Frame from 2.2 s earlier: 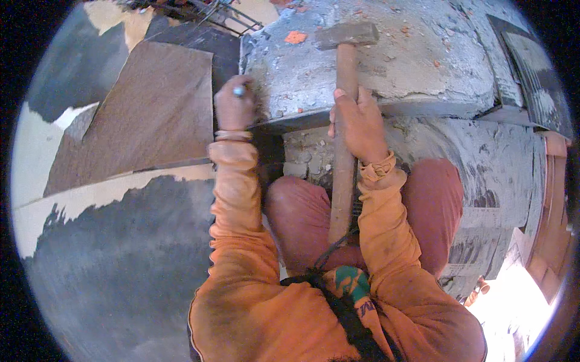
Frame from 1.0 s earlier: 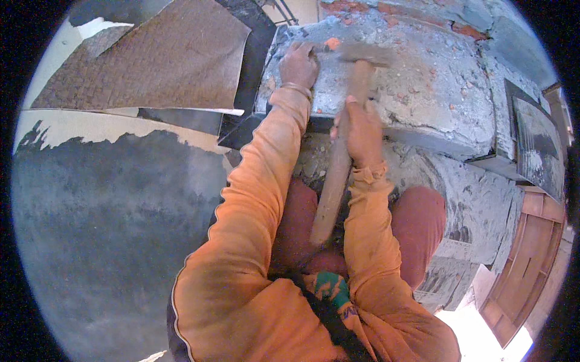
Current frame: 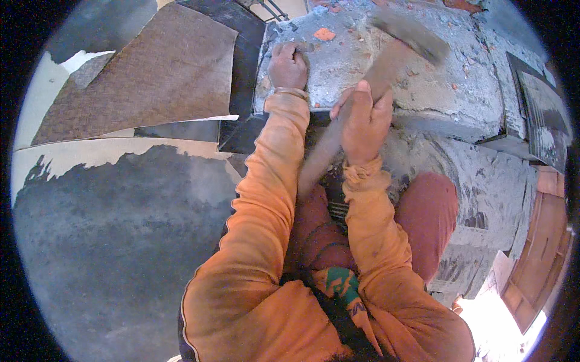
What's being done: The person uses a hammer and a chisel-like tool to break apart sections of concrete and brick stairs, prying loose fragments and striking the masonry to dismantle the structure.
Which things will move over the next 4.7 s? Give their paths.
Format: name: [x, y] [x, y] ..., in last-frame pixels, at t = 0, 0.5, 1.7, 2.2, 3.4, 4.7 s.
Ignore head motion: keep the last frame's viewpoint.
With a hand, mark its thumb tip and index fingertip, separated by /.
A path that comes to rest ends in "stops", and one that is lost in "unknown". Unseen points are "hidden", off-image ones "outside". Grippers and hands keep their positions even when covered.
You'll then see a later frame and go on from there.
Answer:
wooden-handled sledgehammer: [370, 91] [357, 90] [356, 88] [335, 98] [380, 97] [368, 114]
metal chisel: [295, 51] [299, 45] [302, 48] [294, 60] [311, 56] [302, 74]
left hand: [296, 53]/[298, 45] [298, 51]/[301, 43] [300, 48]/[301, 40] [299, 64]/[294, 41] [307, 64]/[305, 42] [310, 67]/[308, 61]
right hand: [351, 82]/[347, 89] [343, 87]/[342, 91] [337, 87]/[340, 91] [329, 90]/[341, 91] [363, 86]/[374, 92] [358, 92]/[359, 105]

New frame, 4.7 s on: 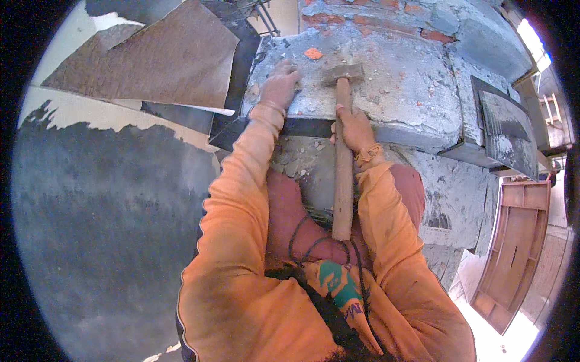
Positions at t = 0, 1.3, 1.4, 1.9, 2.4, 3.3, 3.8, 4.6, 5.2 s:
wooden-handled sledgehammer: [344, 125] [350, 126] [349, 127] [351, 126] [333, 114] [335, 97] [306, 110] [333, 104] [341, 89]
metal chisel: [290, 87] [294, 81] [291, 81] [291, 80] [303, 65] hidden hidden [294, 55] [301, 50]
left hand: [298, 81]/[297, 75] [295, 76]/[296, 74] [293, 74]/[295, 73] [294, 81]/[295, 78] [306, 64]/[308, 52] [298, 50]/[297, 48] [306, 53]/[304, 49] [295, 61]/[298, 52] [301, 53]/[300, 48]
right hand: [338, 106]/[337, 117] [346, 105]/[342, 116] [345, 104]/[342, 116] [348, 106]/[344, 118] [328, 103]/[329, 110] [329, 85]/[321, 90] [302, 94]/[303, 100] [329, 95]/[329, 103] [337, 82]/[337, 89]

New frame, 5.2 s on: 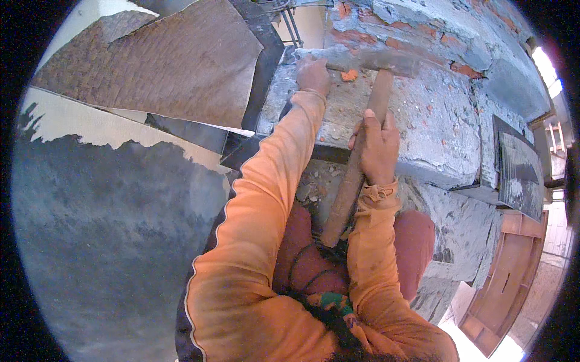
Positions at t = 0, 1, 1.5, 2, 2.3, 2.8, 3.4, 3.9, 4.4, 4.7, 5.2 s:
wooden-handled sledgehammer: [372, 119] [367, 126] [334, 134] [349, 126] [349, 127] [360, 125] [344, 124] [383, 149] [378, 152] [345, 101] [331, 74]
metal chisel: [324, 65] [316, 61] [310, 68] [318, 66] [311, 69] hidden hidden [316, 88] [289, 95] [292, 98] [294, 99]
left hand: [325, 69]/[323, 62] [324, 66]/[320, 60] [317, 72]/[314, 65] [315, 74]/[315, 56] [313, 78]/[315, 56] [317, 78]/[315, 51] [322, 69]/[318, 49] [315, 92]/[320, 79] [296, 92]/[298, 91] [295, 93]/[295, 89] [296, 98]/[296, 93]
right hand: [370, 112]/[367, 119] [359, 112]/[355, 116] [339, 117]/[335, 125] [350, 118]/[342, 126] [351, 115]/[346, 122] [349, 113]/[344, 118] [331, 118]/[344, 115] [377, 139]/[383, 140] [371, 140]/[375, 141] [322, 73]/[331, 65] [298, 51]/[309, 45]

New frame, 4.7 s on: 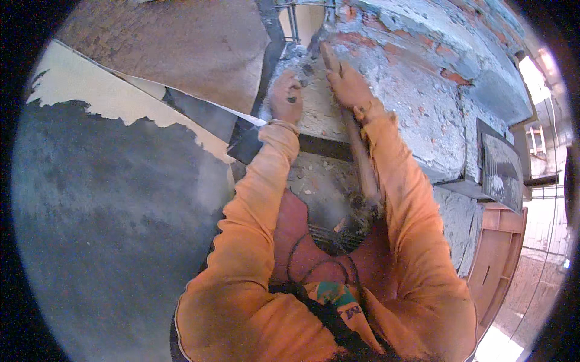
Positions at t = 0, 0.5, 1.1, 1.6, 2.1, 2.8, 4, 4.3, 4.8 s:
wooden-handled sledgehammer: [344, 100] [330, 73] [374, 117] [367, 120] [367, 120] [367, 120] [377, 125] [371, 124] [362, 129]
metal chisel: [293, 93] [294, 95] [312, 98] [308, 99] [310, 102] [309, 103] [309, 116] [303, 86] [316, 69]
left hand: [296, 89]/[297, 85] [296, 93]/[297, 89] [318, 109]/[321, 105] [319, 114]/[320, 106] [320, 114]/[322, 108] [319, 114]/[320, 107] [321, 128]/[322, 125] [306, 89]/[310, 85] [317, 73]/[324, 61]
right hand: [327, 72]/[334, 65] [300, 49]/[311, 44] [362, 95]/[360, 112] [312, 42]/[314, 39] [305, 47]/[310, 43] [299, 53]/[304, 50] [365, 107]/[367, 91] [360, 127]/[372, 116] [350, 135]/[355, 130]

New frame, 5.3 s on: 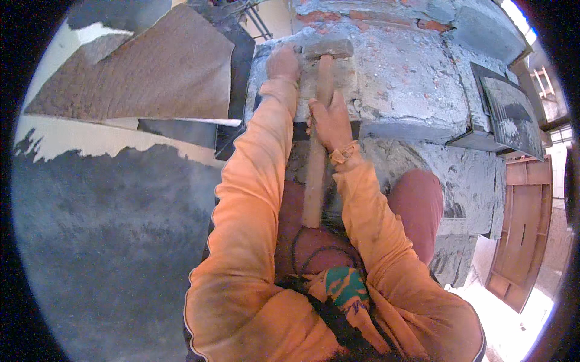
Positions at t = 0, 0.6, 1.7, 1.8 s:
wooden-handled sledgehammer: [323, 104] [324, 101] [315, 111] [313, 112]
right hand: [314, 102]/[322, 100] [318, 103]/[327, 101] [316, 102]/[321, 105] [309, 108]/[315, 109]

